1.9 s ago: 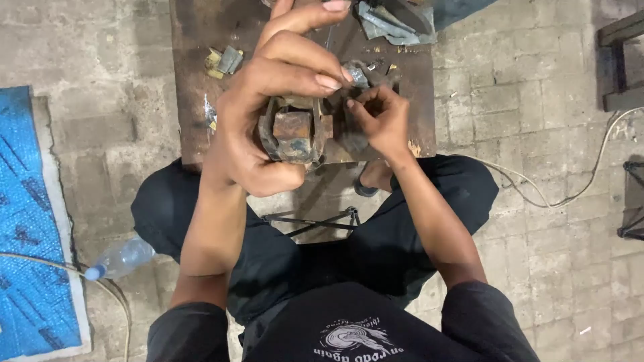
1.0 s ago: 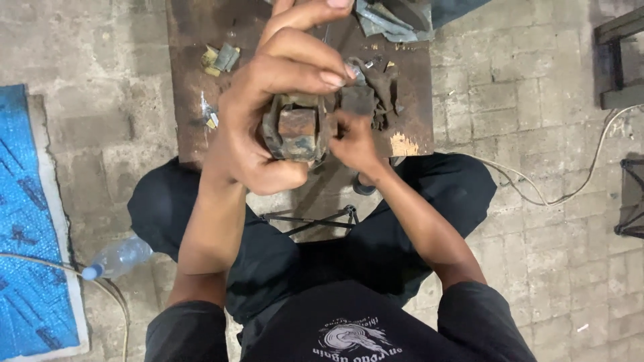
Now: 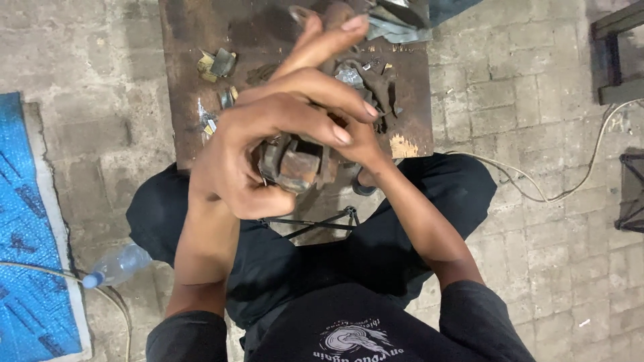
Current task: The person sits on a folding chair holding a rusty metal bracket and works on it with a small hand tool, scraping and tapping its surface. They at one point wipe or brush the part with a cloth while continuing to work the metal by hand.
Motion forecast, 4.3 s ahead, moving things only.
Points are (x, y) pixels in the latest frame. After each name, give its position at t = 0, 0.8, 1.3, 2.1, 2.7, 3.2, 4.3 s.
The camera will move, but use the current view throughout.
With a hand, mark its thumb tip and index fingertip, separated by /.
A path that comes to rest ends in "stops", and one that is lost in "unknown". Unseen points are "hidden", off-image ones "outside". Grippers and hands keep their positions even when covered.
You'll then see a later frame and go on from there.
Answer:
long rusty metal bracket with forked end: (302, 141) (315, 125) (291, 124) (273, 138) (291, 100) (286, 109) (280, 114)
left hand: (303, 204)/(339, 155) (302, 214)/(320, 194) (288, 221)/(295, 208) (238, 230)/(275, 184) (308, 94)/(318, 109) (294, 97)/(303, 121) (294, 107)/(296, 132)
right hand: (326, 128)/(322, 103) (327, 110)/(321, 116) (321, 107)/(317, 105) (285, 261)/(275, 260) (291, 256)/(282, 253) (338, 90)/(333, 79) (330, 103)/(322, 91)

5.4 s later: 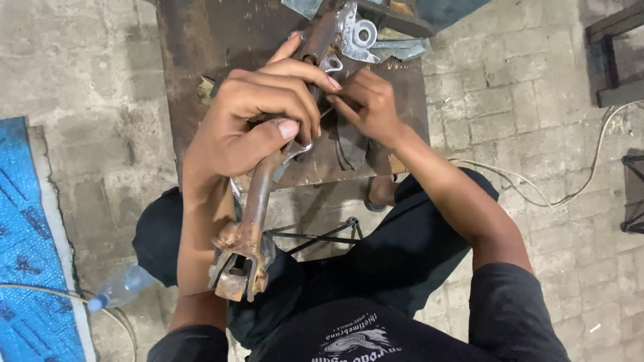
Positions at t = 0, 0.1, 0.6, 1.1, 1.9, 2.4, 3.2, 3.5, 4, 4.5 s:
long rusty metal bracket with forked end: (283, 131) (281, 131) (286, 133) (287, 133) (288, 136) (281, 134) (290, 142) (288, 141) (287, 141) (287, 132)
right hand: (331, 98)/(336, 97) (332, 97)/(333, 88) (330, 93)/(336, 94) (331, 87)/(337, 86) (331, 106)/(332, 92) (327, 91)/(334, 94) (333, 98)/(335, 96) (322, 109)/(329, 100) (327, 105)/(327, 93) (331, 97)/(332, 88)

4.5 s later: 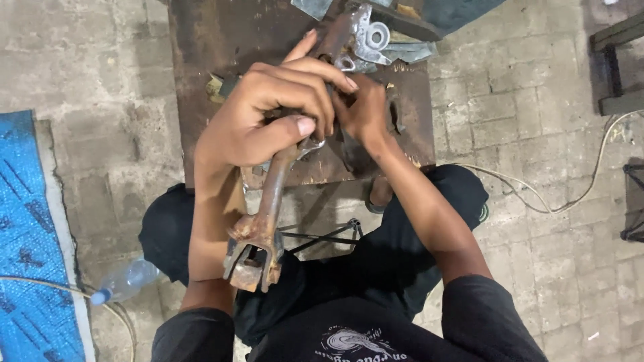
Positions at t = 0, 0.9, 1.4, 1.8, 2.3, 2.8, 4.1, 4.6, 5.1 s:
right hand: (338, 99)/(340, 89) (329, 117)/(330, 113) (325, 93)/(341, 85) (335, 87)/(345, 87) (324, 114)/(323, 92) (324, 110)/(331, 97) (337, 83)/(344, 82) (332, 102)/(333, 90) (321, 100)/(330, 95)

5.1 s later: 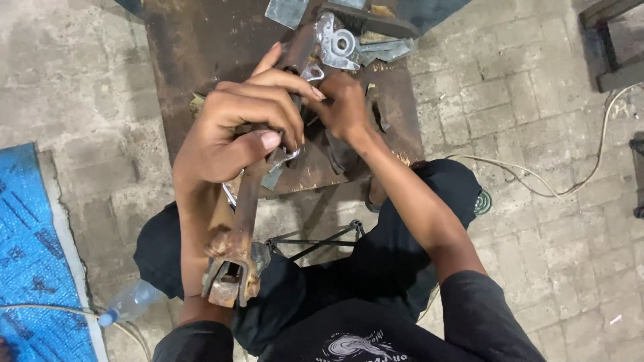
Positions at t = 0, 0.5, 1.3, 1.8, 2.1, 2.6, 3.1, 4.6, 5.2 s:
long rusty metal bracket with forked end: (265, 140) (265, 140) (216, 118) (213, 120) (223, 128) (243, 136) (248, 137) (273, 147) (268, 148)
left hand: (275, 138)/(284, 156) (276, 139)/(283, 155) (214, 119)/(231, 136) (219, 117)/(234, 138) (235, 124)/(241, 146) (258, 137)/(259, 153) (263, 138)/(259, 155) (291, 144)/(285, 160) (280, 145)/(277, 160)
right hand: (309, 103)/(317, 98) (321, 88)/(327, 86) (316, 93)/(328, 92) (312, 93)/(327, 96) (318, 83)/(326, 91) (314, 75)/(321, 85) (324, 72)/(326, 68) (320, 83)/(325, 68) (317, 88)/(319, 90)

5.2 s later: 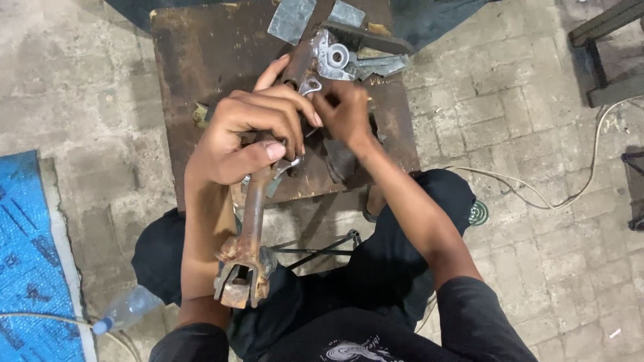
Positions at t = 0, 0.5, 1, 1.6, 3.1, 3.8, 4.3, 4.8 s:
long rusty metal bracket with forked end: (271, 151) (273, 148) (264, 148) (260, 146) stops
right hand: (317, 96)/(318, 99) (322, 79)/(321, 68) (316, 106)/(321, 104) (310, 127)/(312, 121) (322, 116)/(330, 112) (318, 118)/(321, 111) (315, 102)/(321, 101) (321, 109)/(320, 102)

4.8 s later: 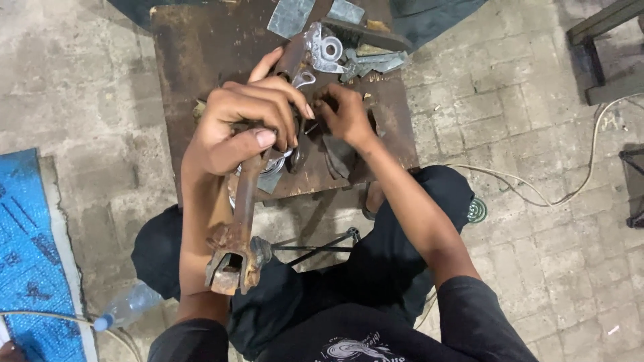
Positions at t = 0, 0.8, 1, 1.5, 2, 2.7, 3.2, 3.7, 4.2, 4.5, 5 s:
right hand: (321, 107)/(320, 101) (314, 118)/(313, 108) (321, 118)/(318, 107) (314, 132)/(312, 118) (313, 129)/(310, 119) (315, 117)/(310, 110) (311, 117)/(312, 111) (309, 110)/(315, 106) (317, 112)/(318, 108) (319, 107)/(319, 102) (311, 118)/(314, 111)

